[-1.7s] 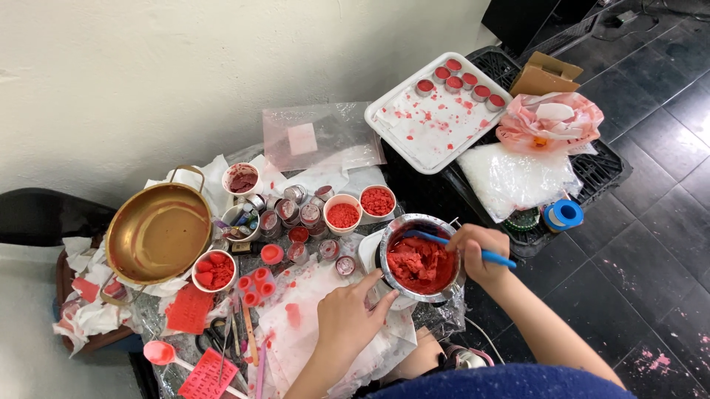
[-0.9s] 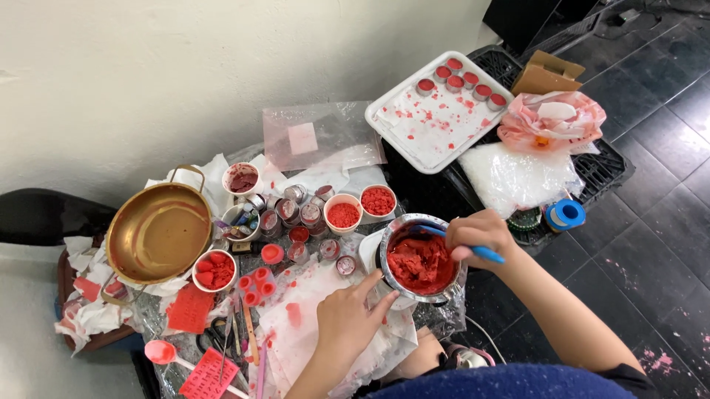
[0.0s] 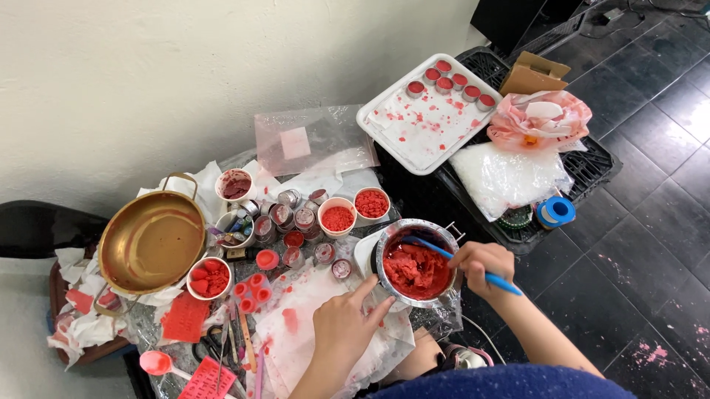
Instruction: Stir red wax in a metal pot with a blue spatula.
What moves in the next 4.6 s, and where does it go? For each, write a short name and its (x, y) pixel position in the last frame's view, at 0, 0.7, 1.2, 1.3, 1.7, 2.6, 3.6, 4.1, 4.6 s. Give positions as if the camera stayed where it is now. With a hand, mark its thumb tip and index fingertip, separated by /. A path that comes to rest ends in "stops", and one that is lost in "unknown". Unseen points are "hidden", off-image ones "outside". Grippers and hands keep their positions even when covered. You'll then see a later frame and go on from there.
blue spatula: (459, 263) (460, 236) (466, 252) (461, 262) (454, 268) (456, 234) (452, 234) (465, 236) (480, 243)
right hand: (476, 259)/(459, 264) (455, 234)/(456, 240) (472, 235)/(460, 252) (467, 254)/(462, 266) (460, 290)/(455, 285) (457, 204)/(450, 228) (437, 214)/(448, 232) (467, 204)/(454, 240) (485, 231)/(486, 232)

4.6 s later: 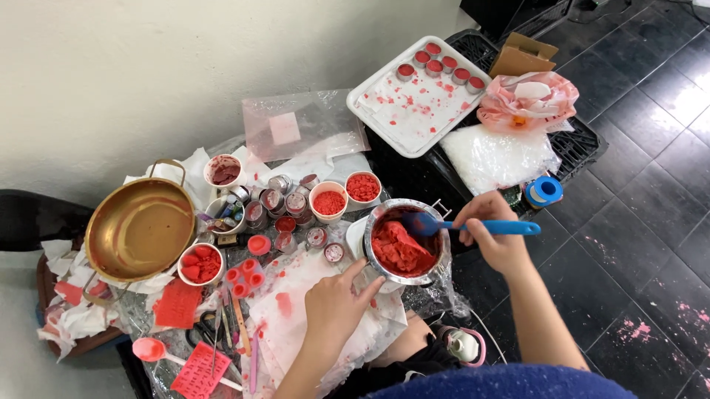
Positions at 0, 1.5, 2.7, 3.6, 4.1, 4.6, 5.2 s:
blue spatula: (468, 226) (455, 229) (456, 216) (459, 227) (463, 234) (456, 229) (450, 250)
metal pot of red wax: (405, 242) (403, 234) (399, 232) stops
right hand: (472, 214)/(474, 215) (445, 210)/(448, 227) (474, 182)/(453, 212) (467, 191)/(455, 228) (463, 240)/(451, 235) (452, 231)/(445, 227) (439, 247)/(440, 243)

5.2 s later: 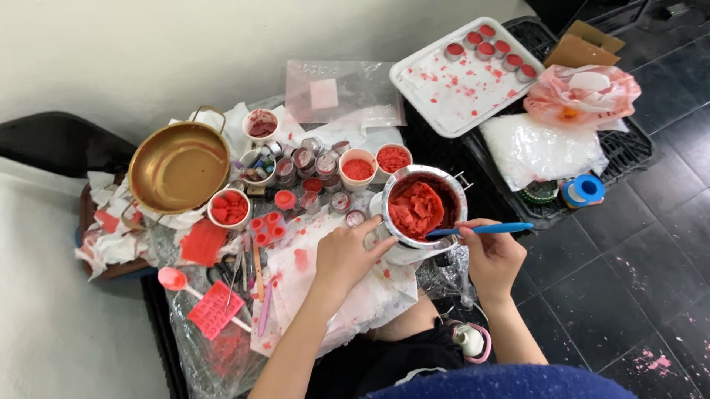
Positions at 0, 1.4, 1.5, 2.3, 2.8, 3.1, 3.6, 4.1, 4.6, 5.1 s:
blue spatula: (477, 231) (472, 236) (472, 236) (470, 230) (456, 224) (443, 214) (431, 193) (425, 188) (464, 233) (441, 223)
right hand: (466, 226)/(467, 222) (452, 233)/(448, 230) (451, 231)/(448, 228) (458, 228)/(459, 235) (450, 221)/(445, 226) (436, 209)/(434, 214) (425, 181)/(423, 187) (425, 177)/(422, 182) (451, 220)/(451, 240) (434, 209)/(438, 235)

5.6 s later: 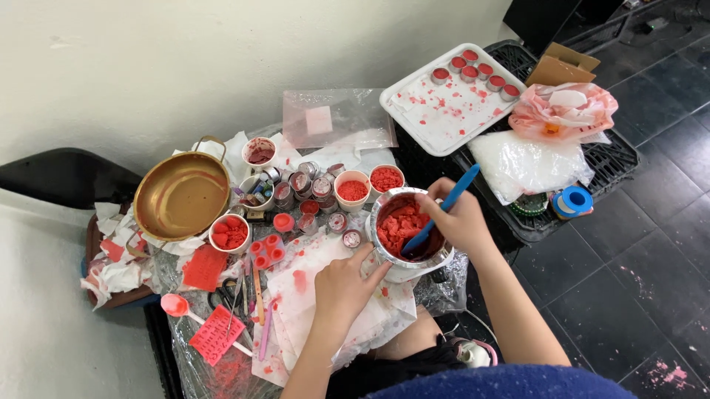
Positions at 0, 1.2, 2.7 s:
blue spatula: (440, 211) (458, 225) (388, 244)
metal pot of red wax: (410, 228) (411, 229) (334, 262)
left hand: (390, 264)/(372, 248) (389, 269)/(372, 248) (307, 323)/(293, 320)
right hand: (420, 197)/(425, 211) (451, 276)/(458, 270) (444, 274)/(460, 279)

